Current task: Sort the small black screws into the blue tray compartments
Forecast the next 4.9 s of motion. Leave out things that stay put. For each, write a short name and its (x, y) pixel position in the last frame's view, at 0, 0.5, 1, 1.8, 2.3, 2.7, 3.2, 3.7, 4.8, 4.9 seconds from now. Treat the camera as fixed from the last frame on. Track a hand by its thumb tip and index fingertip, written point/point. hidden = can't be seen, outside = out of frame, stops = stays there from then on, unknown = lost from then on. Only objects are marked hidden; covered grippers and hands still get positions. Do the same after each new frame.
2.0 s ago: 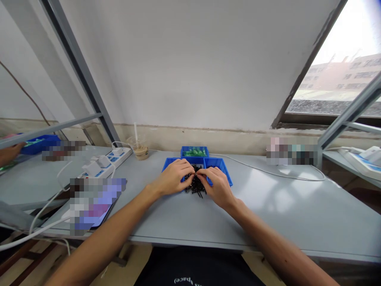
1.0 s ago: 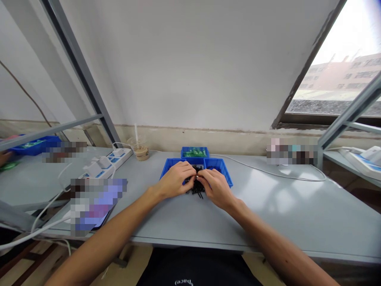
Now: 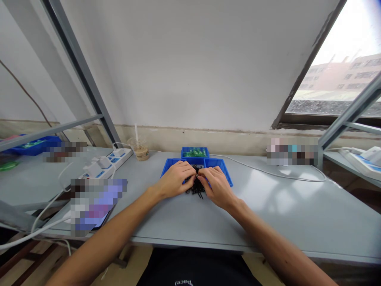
left hand: (195, 177)/(197, 179) (197, 180)/(198, 181) (196, 177)/(197, 179) (197, 179)/(197, 180) (195, 177)/(196, 180) (196, 179)/(197, 182) (197, 179)/(197, 181) (197, 180)/(198, 182) (177, 156)/(174, 161) (178, 156)/(175, 160)
right hand: (200, 176)/(198, 179) (200, 176)/(202, 186) (200, 175)/(198, 177) (199, 176)/(202, 186) (200, 176)/(197, 177) (200, 177)/(198, 182) (200, 176)/(200, 182) (200, 177)/(201, 185) (190, 191)/(188, 195) (191, 192)/(188, 195)

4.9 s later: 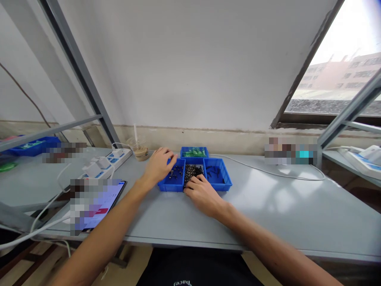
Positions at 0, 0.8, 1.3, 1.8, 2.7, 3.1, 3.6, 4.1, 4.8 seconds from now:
left hand: (177, 155)/(174, 160) (192, 173)/(199, 168) (193, 176)/(196, 175) (195, 176)/(196, 177) (196, 178)/(196, 180) (196, 178)/(195, 181) (194, 178)/(193, 182) stops
right hand: (190, 191)/(187, 195) (201, 177)/(193, 182) (201, 175)/(194, 178) (200, 175)/(195, 176) (199, 175)/(198, 180) (200, 173)/(200, 182) (198, 176)/(197, 183) stops

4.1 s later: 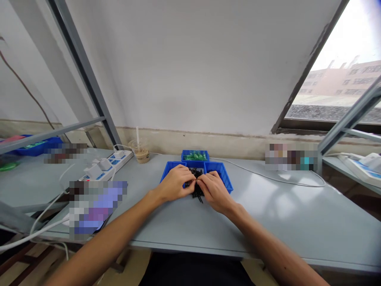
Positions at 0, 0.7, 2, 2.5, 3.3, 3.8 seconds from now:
left hand: (195, 182)/(194, 185) (195, 184)/(194, 188) (197, 182)/(194, 186) (188, 172)/(188, 173) (162, 150)/(162, 143) (151, 148)/(137, 139)

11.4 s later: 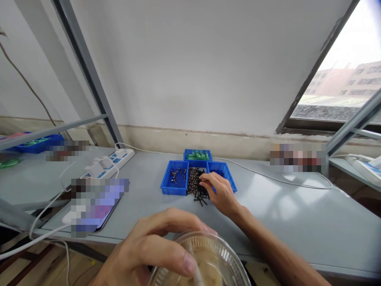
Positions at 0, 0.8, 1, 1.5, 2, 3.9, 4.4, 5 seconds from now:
clear plastic drink cup with straw: (201, 268) (201, 268) (201, 268) (197, 264) (157, 194) (144, 151) stops
smartphone with lit screen: (105, 205) (105, 205) (105, 205) (105, 205) (105, 205) (113, 197) (118, 187) (123, 177)

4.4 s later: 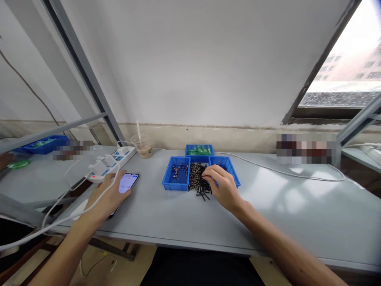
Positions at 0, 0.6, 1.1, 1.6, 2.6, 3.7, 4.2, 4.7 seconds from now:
smartphone with lit screen: (121, 184) (126, 174) (125, 174) (118, 179) stops
right hand: (209, 174)/(201, 178) (207, 176)/(200, 179) (207, 176)/(200, 181) (204, 176)/(201, 180) (201, 169)/(199, 172) (202, 171)/(200, 172) stops

